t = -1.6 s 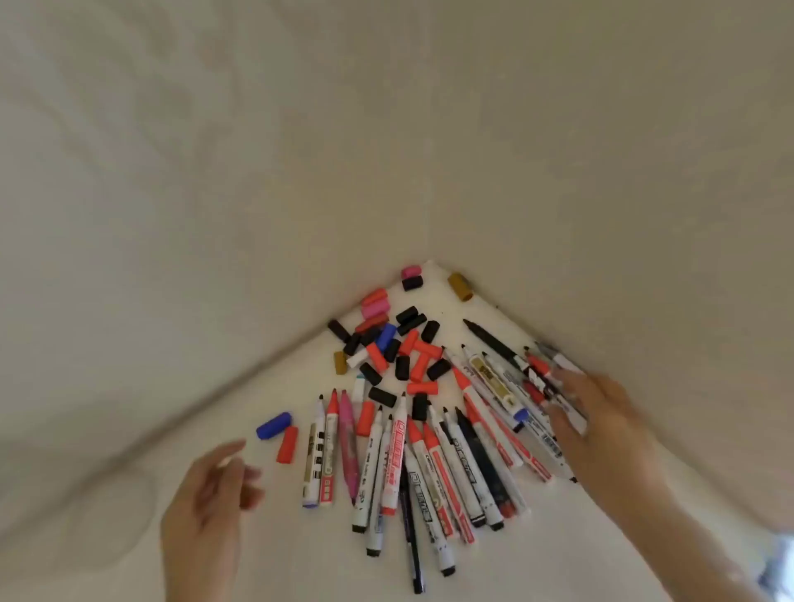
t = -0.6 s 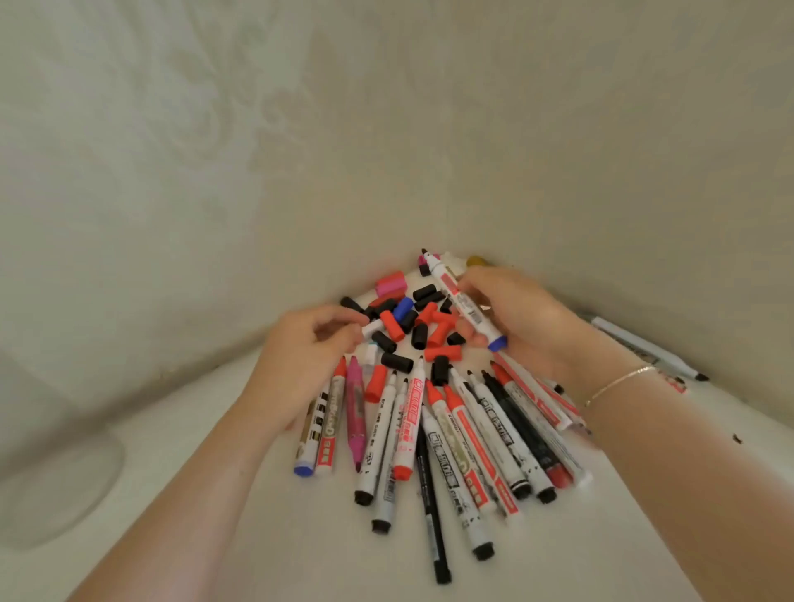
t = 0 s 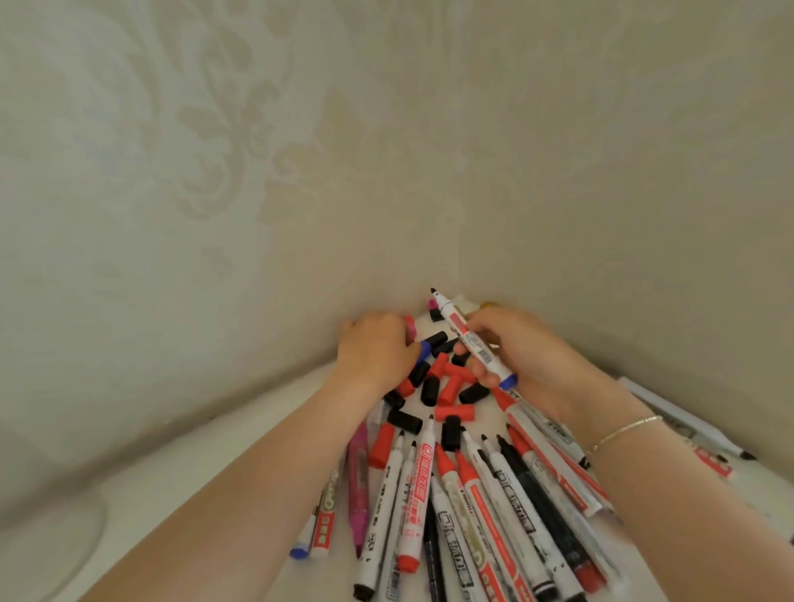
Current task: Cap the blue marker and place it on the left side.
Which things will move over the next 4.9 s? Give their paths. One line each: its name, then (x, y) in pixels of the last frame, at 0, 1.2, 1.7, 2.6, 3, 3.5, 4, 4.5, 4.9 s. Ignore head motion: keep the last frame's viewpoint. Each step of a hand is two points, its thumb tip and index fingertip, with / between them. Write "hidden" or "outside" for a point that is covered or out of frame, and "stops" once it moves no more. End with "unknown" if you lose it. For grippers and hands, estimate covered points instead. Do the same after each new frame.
white marker with blue end: (473, 340) (467, 326) (469, 318) (450, 322) (342, 336) (284, 404) (294, 406) stops
blue cap: (422, 351) (415, 319) (409, 316) (392, 319) (290, 345) hidden hidden hidden (245, 428)
blue cap: (268, 449) (268, 449) (268, 449) (268, 449) (268, 449) (268, 449) (271, 449) (400, 334) (476, 351)
left hand: (420, 338)/(403, 353) (429, 334)/(429, 309) (445, 298)/(445, 316) (431, 292)/(433, 332) (323, 344)/(333, 331) (250, 404)/(262, 397) (267, 443)/(272, 428) (406, 338)/(415, 319) (479, 345)/(486, 325)
right hand: (466, 327)/(450, 342) (455, 322)/(444, 321) (447, 325)/(439, 308) (415, 331)/(425, 322) (385, 330)/(368, 313) (364, 379)/(347, 367) (369, 376)/(354, 368) (484, 356)/(454, 345) (560, 376)/(528, 371)

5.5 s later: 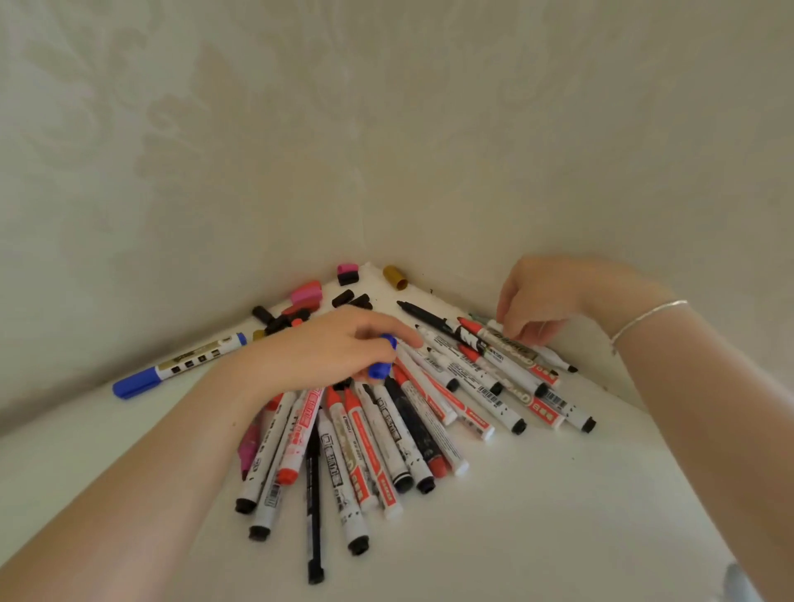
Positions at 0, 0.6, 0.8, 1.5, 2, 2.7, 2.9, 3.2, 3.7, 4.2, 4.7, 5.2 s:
white marker with blue end: (179, 438) (179, 438) (179, 438) (179, 438) (179, 449) (239, 230) (237, 239) (233, 257) (217, 295) (203, 278) (177, 298) (191, 337)
blue cap: (383, 356) (364, 341) (327, 328) (224, 320) (167, 313) (165, 286) (180, 288) (189, 290) (185, 308) (154, 310) (125, 313) hidden
left hand: (399, 347)/(432, 343) (379, 331)/(414, 328) (349, 320)/(375, 312) (245, 307)/(254, 297) (183, 295)/(200, 291) (175, 278)/(180, 274) (193, 280)/(202, 279) (203, 282)/(218, 281) (214, 278)/(221, 300) (198, 264)/(193, 292) (158, 308)/(166, 292) (143, 345)/(147, 339)
right hand: (510, 333)/(505, 329) (478, 324)/(463, 319) (450, 341)/(442, 329) (278, 358)/(255, 358) (199, 409)/(174, 414) (252, 239)/(258, 229) (255, 253)/(254, 241) (235, 271)/(238, 255) (205, 312)/(204, 300) (182, 291)/(189, 289) (243, 289)/(222, 260) (258, 324)/(232, 316)

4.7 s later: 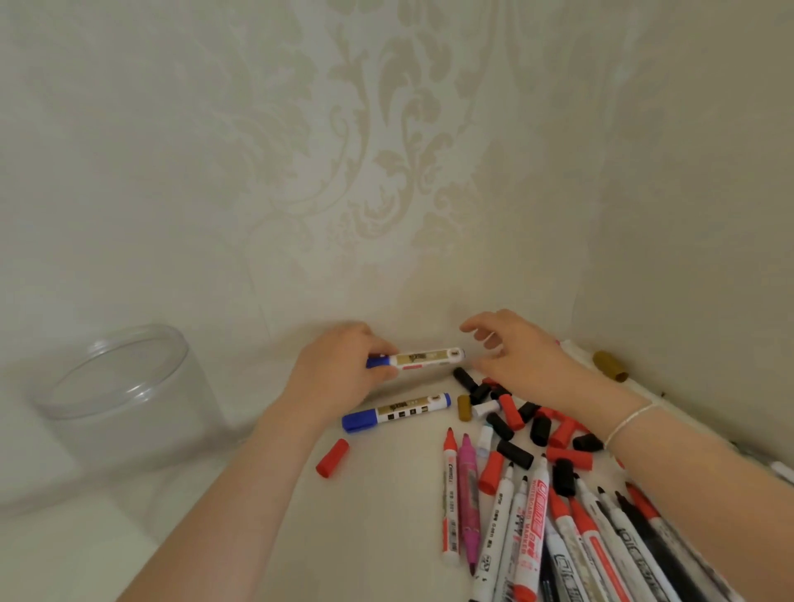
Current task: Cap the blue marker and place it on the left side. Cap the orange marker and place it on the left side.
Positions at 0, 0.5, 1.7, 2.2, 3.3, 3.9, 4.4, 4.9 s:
white marker with blue end: (422, 359) (414, 392) hidden hidden (434, 385) stops
blue cap: (377, 362) hidden (357, 405) stops
slim white marker with orange neck: (450, 493) (450, 493) (485, 351) (510, 310) (510, 333) (545, 390) (562, 369) (542, 350)
orange cap: (333, 458) hidden (439, 309) (465, 267) (468, 306) hidden hidden hidden
orange cap: (491, 473) (491, 473) (491, 473) (491, 473) (491, 473) (491, 473) (493, 479) (459, 327)
left hand: (397, 361)/(400, 346) (370, 388)/(371, 382) (434, 314)/(439, 302) (458, 281)/(467, 274) (479, 297)/(482, 325) (464, 392)/(465, 387) (510, 459)/(490, 442) (454, 320)/(464, 325)
right hand: (471, 358)/(454, 325) (475, 394)/(448, 378) (490, 331)/(506, 323) (487, 302)/(476, 286) (484, 332)/(472, 318) (529, 396)/(529, 386) (560, 381)/(557, 374) (525, 354)/(509, 343)

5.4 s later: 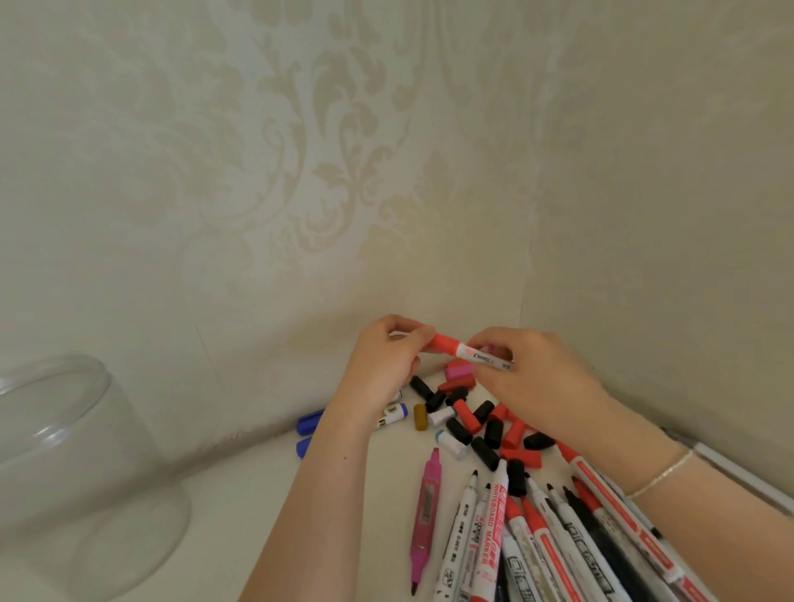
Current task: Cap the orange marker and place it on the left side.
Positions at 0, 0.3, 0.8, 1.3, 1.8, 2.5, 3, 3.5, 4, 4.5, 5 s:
slim white marker with orange neck: (484, 357) (488, 354) (499, 369) (504, 373) (501, 378) (520, 362) (519, 364) (514, 363) (515, 356) (497, 367) (501, 355)
orange cap: (434, 341) (436, 333) (458, 349) (461, 358) (468, 365) hidden hidden hidden hidden (443, 424) (443, 424)
orange cap: (466, 416) (466, 416) (466, 416) (466, 416) (466, 416) (466, 416) (466, 416) (466, 416) (475, 361) (451, 332) (462, 335)
left hand: (426, 327)/(429, 330) (443, 329)/(451, 320) (474, 353)/(475, 340) (473, 365)/(474, 354) (480, 373)/(485, 360) (477, 393)/(458, 388) (481, 401)/(471, 388) (474, 393)/(473, 391) (478, 364)/(474, 370) (449, 330)/(452, 319) (462, 329)/(464, 316)
right hand: (473, 360)/(456, 351) (473, 352)/(456, 343) (482, 374)/(461, 340) (494, 378)/(476, 356) (488, 383)/(483, 369) (516, 373)/(515, 362) (514, 375)/(513, 362) (512, 376)/(509, 362) (509, 366)/(509, 357) (490, 377)/(488, 365) (490, 363)/(490, 354)

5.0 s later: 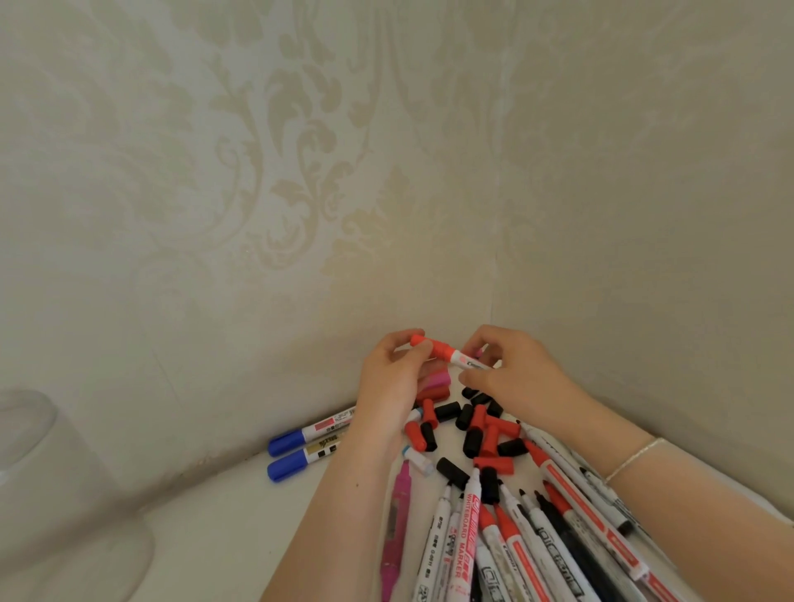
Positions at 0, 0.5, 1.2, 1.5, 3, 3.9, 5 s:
slim white marker with orange neck: (470, 364) (471, 355) (460, 366) (418, 411) (350, 461) stops
orange cap: (416, 436) (416, 436) (416, 436) (416, 436) (425, 406) (415, 385) (376, 426)
orange cap: (428, 346) (434, 339) (423, 358) (353, 419) (285, 500) stops
white marker with orange stripe: (583, 508) (583, 508) (583, 508) (583, 508) (487, 381) (465, 391) (423, 430)
left hand: (430, 340)/(432, 327) (447, 342)/(441, 323) (433, 362)/(423, 350) (381, 419)/(386, 412) (425, 404)/(418, 417) (431, 382)/(438, 385) (398, 436)/(409, 419)
right hand: (459, 372)/(458, 364) (454, 361)/(451, 357) (451, 378)/(461, 374) (459, 411)/(461, 387) (470, 381)/(469, 373) (440, 397)/(437, 389) (426, 441)/(405, 413)

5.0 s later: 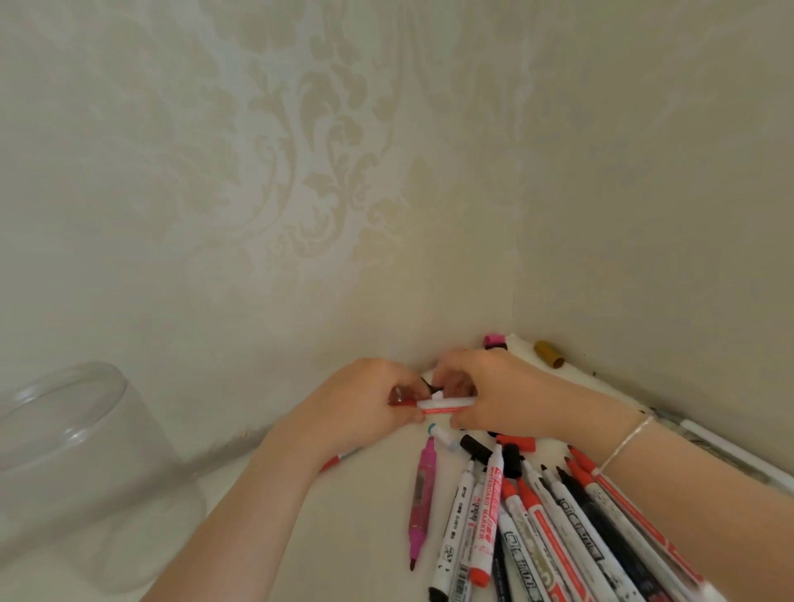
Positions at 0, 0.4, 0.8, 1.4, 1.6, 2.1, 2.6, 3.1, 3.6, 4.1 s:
orange cap: (457, 396) (457, 396) (457, 396) (457, 396) (469, 395) (491, 348) (492, 332) (492, 348) (492, 363) (492, 377)
orange cap: (403, 401) (326, 493) (329, 487) hidden hidden hidden hidden hidden (345, 471) (345, 471)
white marker with orange stripe: (447, 405) (383, 455) (382, 443) hidden hidden hidden hidden hidden (381, 444) (381, 444)
thick white marker with orange end: (488, 516) (488, 516) (484, 519) (535, 326) (542, 327) (556, 308) (536, 304) (555, 293) (585, 311) (603, 302)
orange cap: (516, 442) (516, 442) (516, 442) (516, 442) (516, 442) (516, 442) (516, 442) (516, 442) (527, 442) (521, 376)
left hand: (424, 411)/(433, 396) (347, 462)/(348, 447) (342, 453)/(345, 431) (458, 384)/(479, 376) (455, 382)/(476, 374) (486, 361)/(482, 351) (485, 331)/(489, 341) (486, 340)/(496, 343) (533, 430)/(517, 423) (529, 380)/(520, 377)
right hand: (450, 416)/(430, 390) (509, 467)/(470, 470) (491, 487)/(471, 491) (510, 334)/(516, 329) (525, 317)/(529, 326) (549, 283)/(535, 311) (518, 287)/(522, 308) (543, 275)/(541, 296) (572, 293)/(568, 308) (596, 283)/(603, 300)

